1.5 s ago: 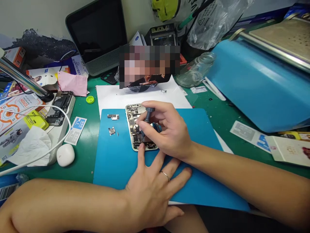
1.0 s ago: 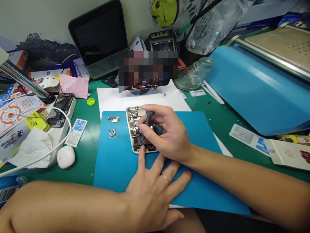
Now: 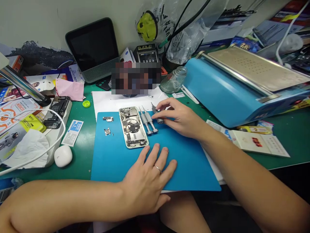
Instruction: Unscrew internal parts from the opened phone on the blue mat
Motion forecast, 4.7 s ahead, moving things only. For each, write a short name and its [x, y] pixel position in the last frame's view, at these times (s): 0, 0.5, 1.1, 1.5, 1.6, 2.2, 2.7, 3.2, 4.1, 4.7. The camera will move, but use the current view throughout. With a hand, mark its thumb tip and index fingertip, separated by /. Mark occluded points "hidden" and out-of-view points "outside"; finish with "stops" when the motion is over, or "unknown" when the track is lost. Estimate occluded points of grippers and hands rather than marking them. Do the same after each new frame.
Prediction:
dark gray precision screwdriver: [156, 113] [155, 117] [146, 115] stops
light gray precision screwdriver: [150, 120] [150, 120] [148, 118] [160, 111] [169, 101] [166, 106] [164, 107] [171, 107] [137, 128] [135, 134]
right hand: [160, 116]/[152, 119] [159, 120]/[153, 125] [154, 131]/[150, 129] [170, 114]/[164, 112] [186, 101]/[178, 99] [179, 97]/[171, 99] [165, 104]/[164, 93] [160, 114]/[175, 88] [137, 136]/[139, 117] [135, 141]/[132, 125]

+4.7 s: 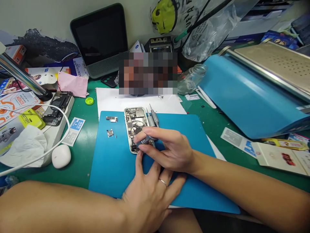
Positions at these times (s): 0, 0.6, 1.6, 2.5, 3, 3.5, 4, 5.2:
light gray precision screwdriver: [143, 141] [143, 141] [141, 143] [141, 144] [142, 142] [141, 141] [142, 142] [148, 134]
right hand: [141, 147]/[141, 131] [141, 148]/[143, 129] [138, 149]/[138, 137] [137, 151]/[136, 140] [140, 146]/[137, 133] [140, 146]/[137, 131] [143, 143]/[138, 131] [143, 140]/[146, 120]

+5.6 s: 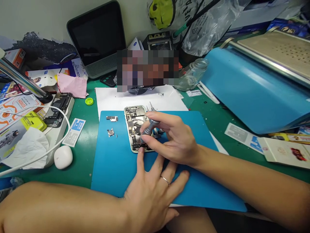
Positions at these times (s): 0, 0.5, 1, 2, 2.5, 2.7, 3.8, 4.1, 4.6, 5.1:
light gray precision screwdriver: [149, 129] [151, 126] [150, 125] [149, 124] [147, 123] [147, 123] [147, 122] [147, 122] [149, 120] [150, 118]
left hand: [182, 209]/[188, 170] [192, 222]/[188, 170] [195, 226]/[187, 169] [207, 227]/[190, 169] [201, 223]/[189, 169] unknown
right hand: [143, 135]/[144, 116] [144, 135]/[144, 115] [144, 134]/[145, 113] [144, 130]/[145, 110] [143, 127]/[143, 108] [143, 127]/[143, 108] [142, 127]/[143, 108] [142, 126]/[143, 108] [145, 124]/[147, 104] [147, 119]/[151, 98]

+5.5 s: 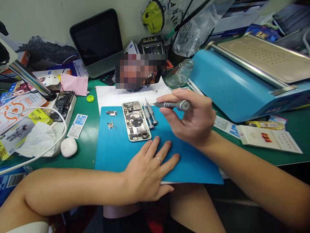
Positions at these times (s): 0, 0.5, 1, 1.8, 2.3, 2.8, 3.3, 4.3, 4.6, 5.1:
light gray precision screwdriver: [170, 105] [182, 124] [169, 119] [163, 114] [156, 115] stops
left hand: [175, 189]/[178, 154] [173, 188]/[177, 154] [170, 185]/[176, 154] [170, 182]/[179, 153] [168, 184]/[175, 154] [168, 185]/[175, 154] [170, 188]/[176, 155] [172, 190]/[177, 156] [171, 188]/[176, 154] [171, 187]/[176, 154]
right hand: [158, 114]/[167, 97] [173, 123]/[169, 121] [170, 123]/[158, 118] [167, 116]/[160, 102] [161, 119]/[155, 107] [156, 128]/[153, 109] [156, 128]/[154, 109] [159, 128]/[154, 113] [157, 128]/[154, 112] [157, 129]/[154, 112]

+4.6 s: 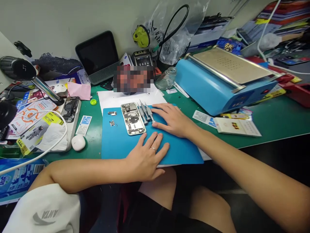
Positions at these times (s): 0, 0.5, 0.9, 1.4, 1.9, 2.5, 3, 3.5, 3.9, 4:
right hand: [152, 124]/[149, 111] [152, 125]/[149, 111] [151, 125]/[149, 111] [152, 125]/[150, 111] [152, 124]/[150, 110] [152, 125]/[149, 111] [153, 125]/[151, 112] [156, 125]/[152, 112] stops

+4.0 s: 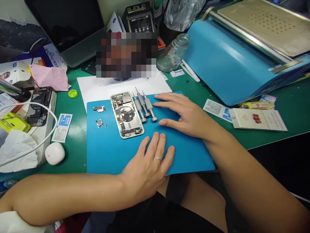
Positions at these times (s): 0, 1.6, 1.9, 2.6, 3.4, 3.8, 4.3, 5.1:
dark gray precision screwdriver: [142, 103] [142, 103] [142, 103] [142, 103] [142, 103] [140, 103] [160, 104] [159, 101]
left hand: [166, 174]/[172, 146] [165, 174]/[172, 146] [166, 164]/[170, 145] unknown
right hand: [157, 122]/[151, 105] [172, 118]/[161, 105] unknown

